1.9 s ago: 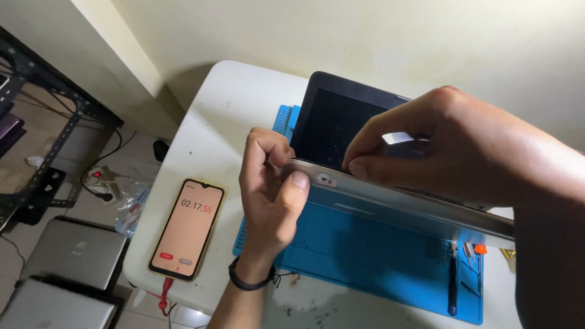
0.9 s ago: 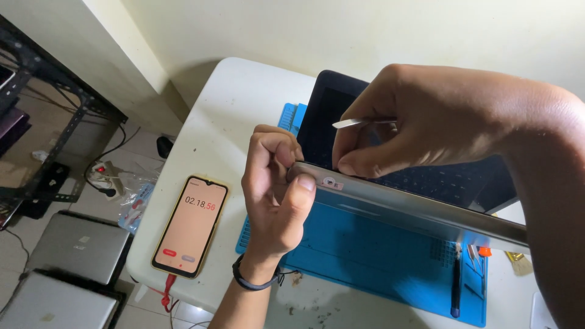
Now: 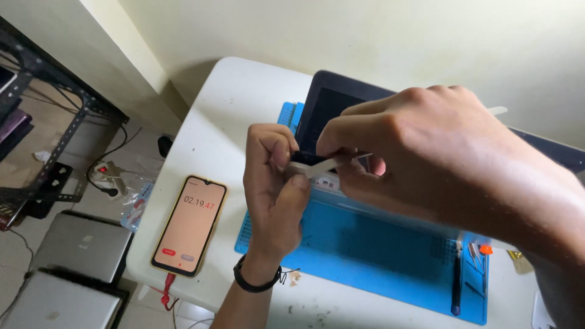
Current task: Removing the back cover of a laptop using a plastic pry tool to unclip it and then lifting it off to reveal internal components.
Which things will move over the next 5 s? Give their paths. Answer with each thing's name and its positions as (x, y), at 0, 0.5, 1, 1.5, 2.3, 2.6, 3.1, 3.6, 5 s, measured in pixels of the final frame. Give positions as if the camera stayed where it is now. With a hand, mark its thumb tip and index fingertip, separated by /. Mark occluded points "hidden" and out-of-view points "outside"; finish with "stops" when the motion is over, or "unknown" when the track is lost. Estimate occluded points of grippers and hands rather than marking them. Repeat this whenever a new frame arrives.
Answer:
laptop body with screen: (334, 110) (387, 138) (383, 134) (380, 138) (403, 168) (417, 170) (414, 182) (410, 186) (404, 177)
silver laptop back cover: (393, 215) (404, 205) (402, 203) (407, 211) (431, 223) (444, 236) (460, 247) (466, 261) (466, 261)
flat silver pry tool: (338, 162) (411, 169) (399, 170) (415, 168) (433, 183) (426, 196) (483, 212) (570, 222) outside
left hand: (297, 181)/(283, 171) (313, 171)/(287, 159) (328, 169)/(305, 165) (331, 185)/(313, 180) (282, 158)/(275, 114) (285, 172)/(314, 144) (304, 162)/(309, 165) (296, 161)/(305, 166) (299, 146)/(307, 114)
right hand: (342, 161)/(337, 168) (405, 177)/(370, 170) (427, 164)/(385, 165) (417, 152)/(380, 149) (418, 184)/(398, 164) (411, 199)/(413, 178) (456, 198)/(473, 195) (525, 157)/(544, 185) outside

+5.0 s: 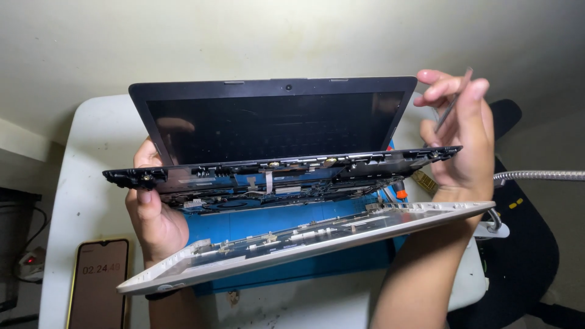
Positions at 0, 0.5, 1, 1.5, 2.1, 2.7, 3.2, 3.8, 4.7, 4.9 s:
laptop body with screen: (285, 169) (285, 154) (287, 158) (286, 151) (278, 148) (277, 168) (278, 167) (279, 176) (275, 189) (269, 189)
silver laptop back cover: (311, 247) (311, 247) (311, 247) (311, 247) (311, 247) (311, 247) (311, 247) (311, 247) (311, 247) (285, 265)
flat silver pry tool: (454, 101) hidden hidden hidden hidden hidden hidden hidden (445, 170) (443, 164)
left hand: (146, 184)/(167, 142) (154, 168)/(137, 143) (160, 161)/(148, 162) (166, 157)/(170, 133) (165, 150)/(151, 121) (180, 168)/(180, 142) (188, 181)/(180, 167) (206, 190)/(185, 176) (210, 190)/(188, 176) (190, 185)/(185, 172)
right hand: (482, 87)/(430, 100) (431, 145)/(395, 126) (413, 130)/(405, 129) (398, 124)/(422, 113) (382, 129)/(386, 91) (368, 156)/(361, 132) (361, 166)/(360, 155) (367, 179)/(367, 176) (395, 172)/(382, 186) (457, 165)/(419, 194)

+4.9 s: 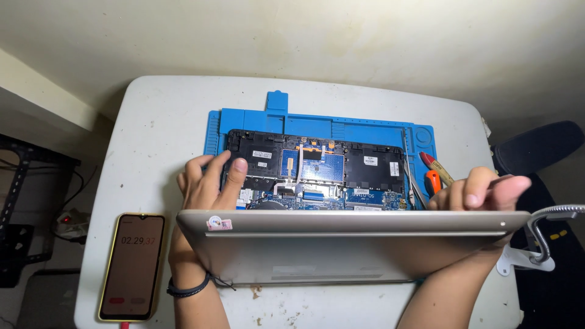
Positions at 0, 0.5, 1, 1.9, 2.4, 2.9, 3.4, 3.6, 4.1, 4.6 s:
laptop body with screen: (315, 178) (315, 199) (314, 230) (314, 230) (314, 230) (322, 201) (324, 205) (322, 205) stops
silver laptop back cover: (340, 245) (360, 199) (335, 113) (332, 90) (354, 81) (358, 80) (349, 79) (349, 80) (343, 80) (335, 81)
flat silver pry tool: (503, 179) (560, 173) (470, 168) (455, 142) (447, 129) (446, 133) (439, 135) (437, 134) (431, 133) (423, 134)
left hand: (236, 164)/(230, 153) (205, 206)/(226, 195) (217, 139)/(218, 122) (218, 127)/(213, 100) (249, 143)/(245, 121) (251, 130)/(249, 132) (246, 128)/(242, 134) (244, 127)/(242, 135) (239, 128)/(238, 131) (241, 135)/(235, 127)
right hand: (518, 182)/(470, 207) (544, 175)/(513, 187) (447, 167)/(453, 141) (412, 152)/(420, 135) (424, 138)/(427, 133) (421, 138)/(425, 134) (411, 133)/(417, 119) (412, 134)/(416, 119) (407, 136)/(412, 120) (404, 140)/(408, 128)

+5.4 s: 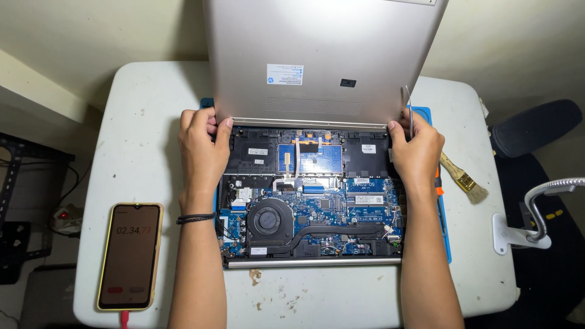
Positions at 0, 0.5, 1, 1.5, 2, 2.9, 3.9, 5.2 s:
flat silver pry tool: (409, 111) (413, 111) (316, 134) (291, 137) (275, 130) (259, 106) (268, 133) (194, 165)
black precision screwdriver with blue cap: hidden hidden (366, 126) (376, 118) (336, 130) (355, 122) (366, 117) (297, 150)
left hand: (226, 121)/(215, 115) (223, 122)/(206, 105) (300, 149)/(306, 132) (280, 134)/(290, 134) (239, 122)/(249, 125) (216, 124)/(225, 125) (250, 146)/(259, 158) (192, 188)/(193, 191)
right hand: (393, 122)/(401, 109) (404, 114)/(410, 102) (332, 146)/(323, 138) (324, 145)/(312, 138) (339, 142)/(377, 104) (364, 133)/(349, 126) (363, 134)/(356, 125) (310, 170)/(293, 150)

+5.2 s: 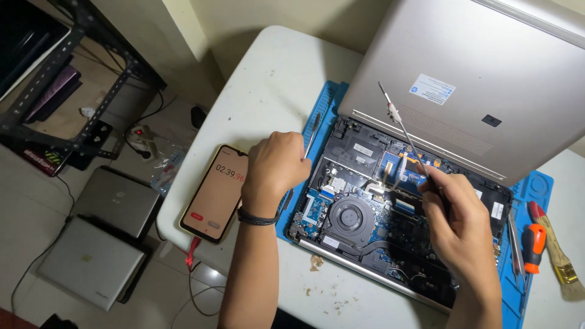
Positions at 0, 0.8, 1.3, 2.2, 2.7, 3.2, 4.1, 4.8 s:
flat silver pry tool: (311, 142) (312, 159) (313, 170) stops
black precision screwdriver with blue cap: (422, 169) (474, 189) (535, 152) outside outside outside outside outside
left hand: (292, 161)/(293, 164) (362, 130)/(375, 133) (414, 152)/(421, 136) (411, 182)/(415, 161) (408, 180)/(415, 161) (407, 180)/(414, 162) stops
right hand: (428, 194)/(417, 168) (488, 198)/(495, 193) (573, 154)/outside outside outside outside outside outside

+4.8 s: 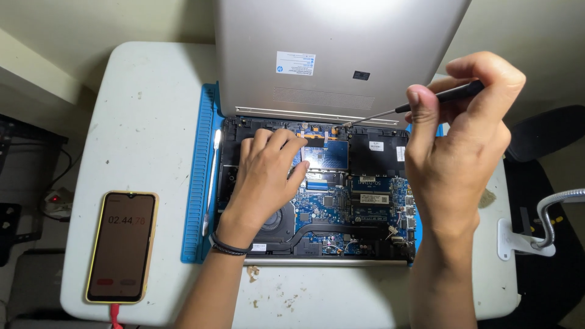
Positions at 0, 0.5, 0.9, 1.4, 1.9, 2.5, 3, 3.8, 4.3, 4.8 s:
black precision screwdriver with blue cap: (413, 106) (404, 114) (422, 116) (430, 118) (435, 118) (438, 118) (446, 117) (427, 125) (419, 128) (418, 129)
left hand: (305, 161)/(305, 143) (306, 163)/(305, 143) (305, 165)/(305, 145) (305, 165)/(304, 145) (306, 165)/(306, 146) (306, 164)/(306, 146) (306, 163)/(307, 143) (303, 142)/(310, 126) (321, 154)/(326, 137) (314, 150)/(320, 142)
right hand: (421, 78)/(454, 76) (409, 106)/(424, 86) (434, 120)/(467, 96) (450, 105)/(476, 101) (456, 97)/(479, 107) (436, 118)/(474, 107) (474, 114)/(503, 105) (447, 108)/(488, 106) (431, 112)/(473, 109) (434, 110)/(478, 106)

